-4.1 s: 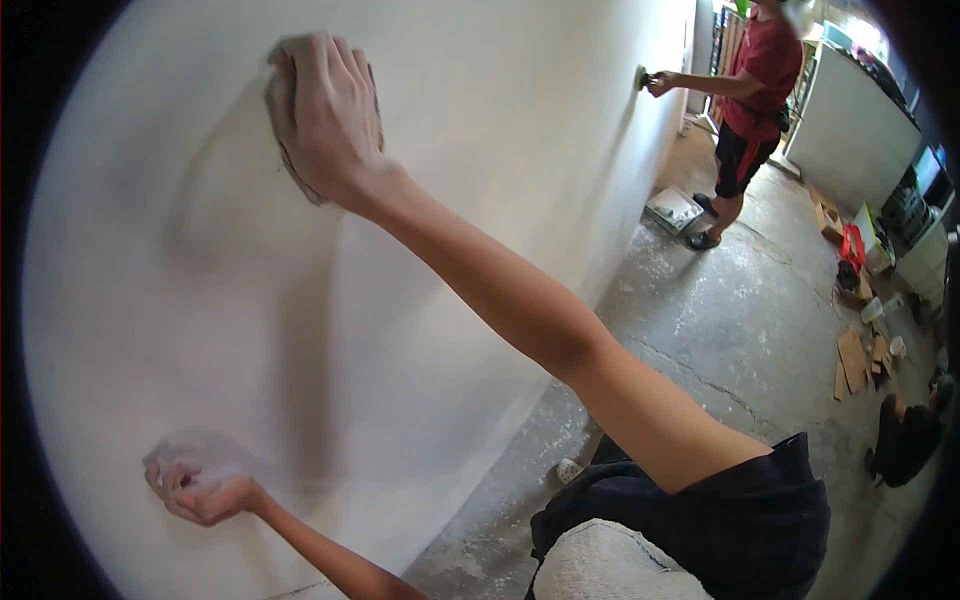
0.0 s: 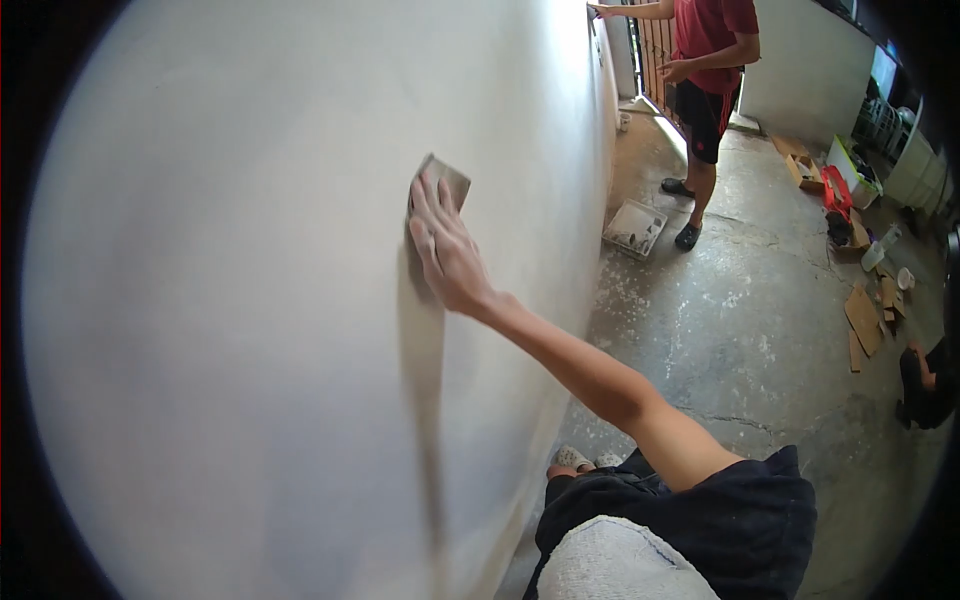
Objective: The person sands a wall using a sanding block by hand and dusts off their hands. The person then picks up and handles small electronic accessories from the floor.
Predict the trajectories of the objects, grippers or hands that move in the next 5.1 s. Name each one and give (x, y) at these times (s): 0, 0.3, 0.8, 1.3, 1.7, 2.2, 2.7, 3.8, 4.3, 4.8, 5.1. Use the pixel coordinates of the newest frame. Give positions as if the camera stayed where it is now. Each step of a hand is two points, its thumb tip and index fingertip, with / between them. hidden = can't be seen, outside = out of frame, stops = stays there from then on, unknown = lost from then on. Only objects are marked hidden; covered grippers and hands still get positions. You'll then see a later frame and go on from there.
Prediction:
folded gray sandpaper: hidden hidden hidden (343, 147) (283, 438) (282, 303) (504, 506) (741, 471) (705, 444) (637, 371) (627, 322)

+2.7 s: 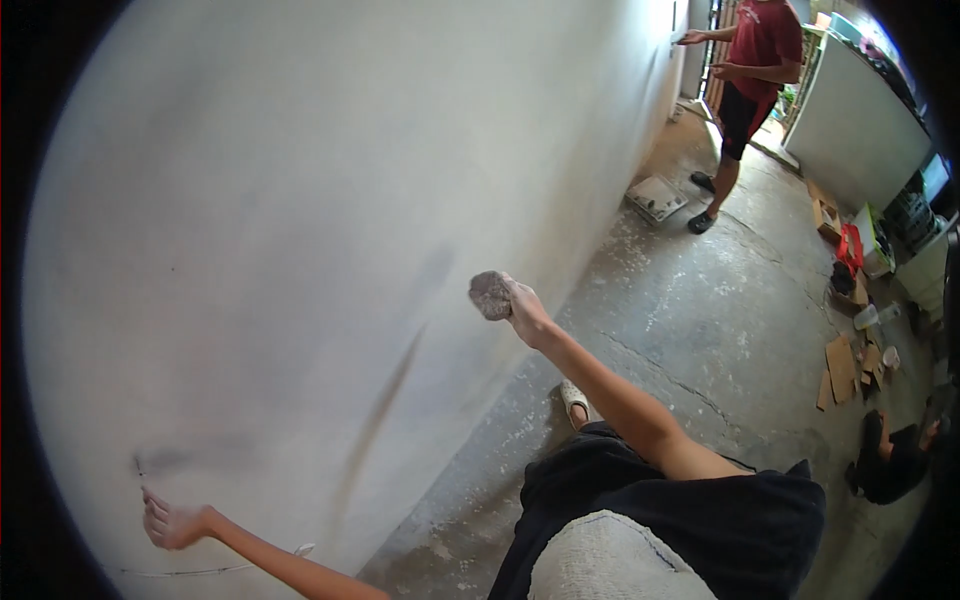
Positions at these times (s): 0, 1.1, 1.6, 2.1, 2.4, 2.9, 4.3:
folded gray sandpaper: (490, 295) (696, 308) (668, 279) (623, 206) (623, 179) (644, 112) (607, 69)
left hand: (152, 501)/(149, 503) (673, 305)/(671, 311) (660, 278)/(655, 283) (625, 197)/(627, 202) (622, 172)/(626, 176) (600, 147)/(589, 157) (487, 93)/(469, 98)
right hand: (505, 273)/(489, 278) (716, 272)/(697, 288) (685, 248)/(666, 266) (642, 189)/(630, 191) (639, 172)/(632, 172) (645, 112)/(643, 106) (600, 85)/(601, 65)

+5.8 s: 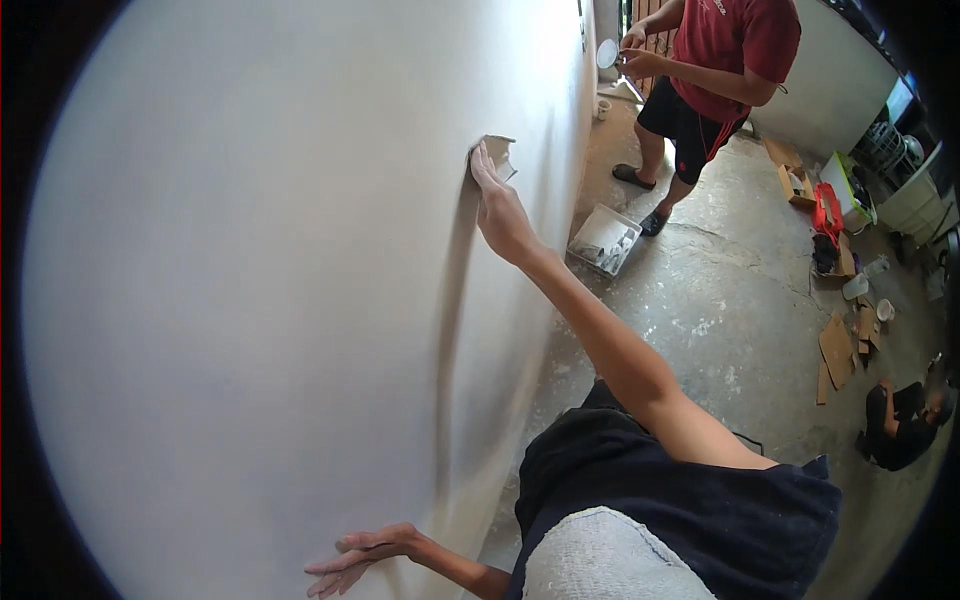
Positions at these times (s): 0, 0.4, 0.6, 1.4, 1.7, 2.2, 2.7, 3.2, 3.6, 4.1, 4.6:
folded gray sandpaper: (494, 159) (489, 191) (489, 164) (423, 101) (415, 251) (413, 193) (428, 204) (493, 270) (657, 391) (783, 498) (827, 528)
left hand: (341, 545)/(303, 574) (347, 550)/(313, 579) (351, 550)/(315, 579) (355, 549)/(320, 577) (362, 549)/(324, 583) (363, 553)/(323, 581) (432, 550)/(400, 532) (484, 469)/(483, 443) (613, 416)/(626, 386) (771, 482)/(767, 473) (808, 477)/(803, 459)
right hand: (492, 204)/(479, 156) (488, 231)/(473, 176) (491, 212)/(474, 157) (372, 197)/(393, 112) (383, 345)/(385, 249) (380, 281)/(374, 209) (426, 259)/(410, 236) (528, 247)/(511, 247) (687, 375)/(671, 376) (799, 503)/(792, 500) (816, 533)/(817, 526)

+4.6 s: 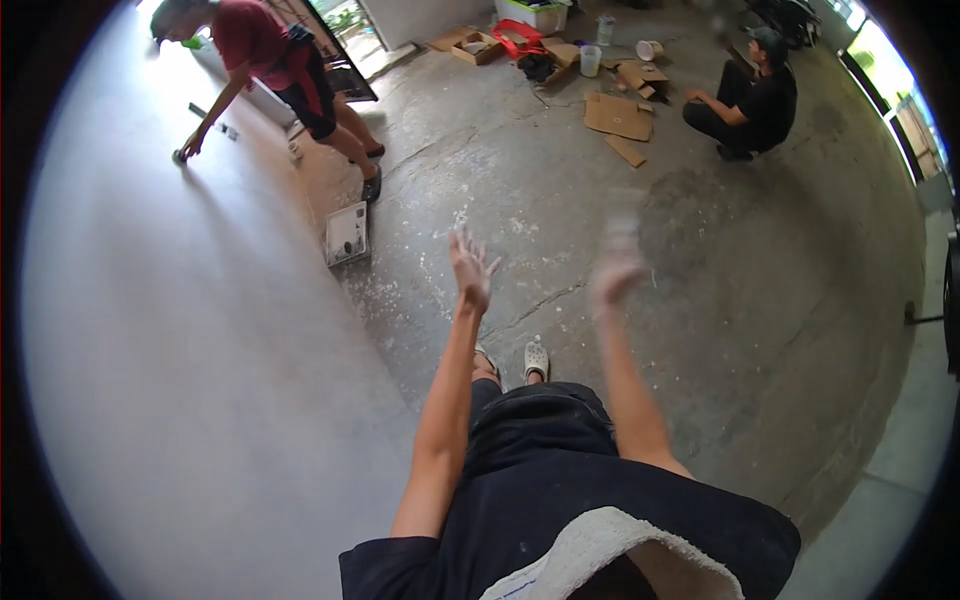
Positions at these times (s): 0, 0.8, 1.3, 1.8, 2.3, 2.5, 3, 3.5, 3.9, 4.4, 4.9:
folded gray sandpaper: (621, 240) (533, 415) (564, 583) (719, 507) (718, 564) (698, 582) (697, 582) (712, 531) (657, 518) (644, 359) (645, 195)
left hand: (451, 235)/(468, 225) (427, 548)/(419, 508) (518, 593)/(507, 568) (694, 525)/(693, 494) (701, 579)/(704, 554) (690, 593)/(687, 577) (687, 588)/(684, 578) (707, 534)/(705, 527) (648, 521)/(646, 513) (633, 365)/(635, 360) (637, 195)/(638, 190)
right hand: (607, 257)/(602, 251) (520, 443)/(508, 436) (582, 580)/(567, 571) (747, 495)/(743, 484) (718, 569)/(710, 565) (700, 583)/(693, 578) (708, 583)/(701, 573) (776, 471)/(775, 462) (797, 440)/(797, 440) (746, 307)/(743, 302) (753, 197)/(748, 195)

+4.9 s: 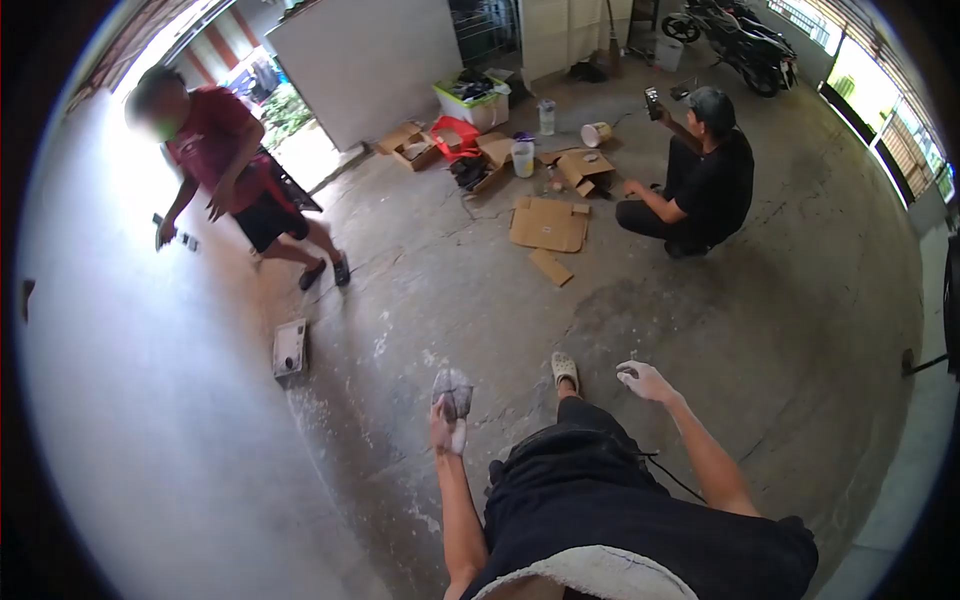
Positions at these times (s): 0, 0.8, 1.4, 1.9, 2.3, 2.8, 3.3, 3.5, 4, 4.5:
folded gray sandpaper: (451, 394) (415, 220) (379, 182) (380, 106) (408, 82) (409, 87) (426, 97) stops
left hand: (439, 397)/(445, 389) (405, 220)/(410, 217) (371, 181)/(377, 179) (374, 105)/(379, 105) (402, 79)/(408, 80) (406, 84)/(408, 88) (422, 95)/(424, 99) stops
right hand: (619, 375)/(618, 368) outside (547, 120)/(551, 124) (500, 100)/(506, 104) (458, 73)/(466, 75) (469, 83)/(482, 83) (475, 89)/(488, 81) (474, 89)/(488, 79) (474, 85)/(489, 79) (468, 83)/(477, 81)

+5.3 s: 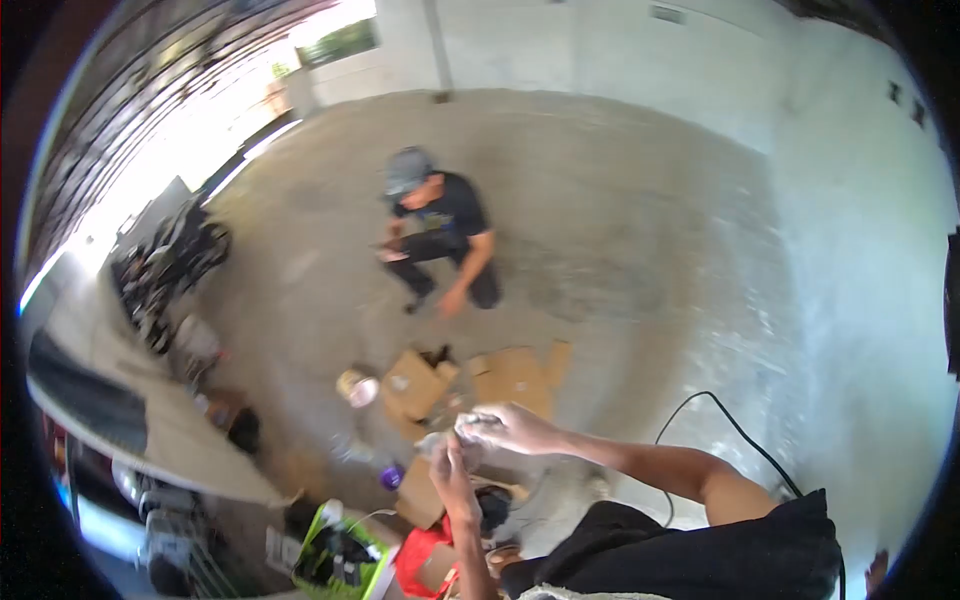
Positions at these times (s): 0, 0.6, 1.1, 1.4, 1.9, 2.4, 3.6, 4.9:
folded gray sandpaper: (450, 444) (721, 326) (755, 223) (774, 214) (825, 182) (834, 153) (884, 150) hidden
left hand: (457, 442)/(465, 436) (710, 308)/(707, 311) (741, 213)/(738, 220) (763, 198)/(761, 201) (782, 105)/(787, 104) (790, 85)/(792, 87) (830, 105)/(831, 105) (838, 113)/(837, 112)
right hand: (475, 431)/(468, 420) (735, 300)/(729, 294) (765, 215)/(754, 218) (782, 208)/(774, 212) (830, 177)/(827, 183) (837, 148)/(837, 155) (882, 149)/(885, 151) (897, 123)/(899, 118)

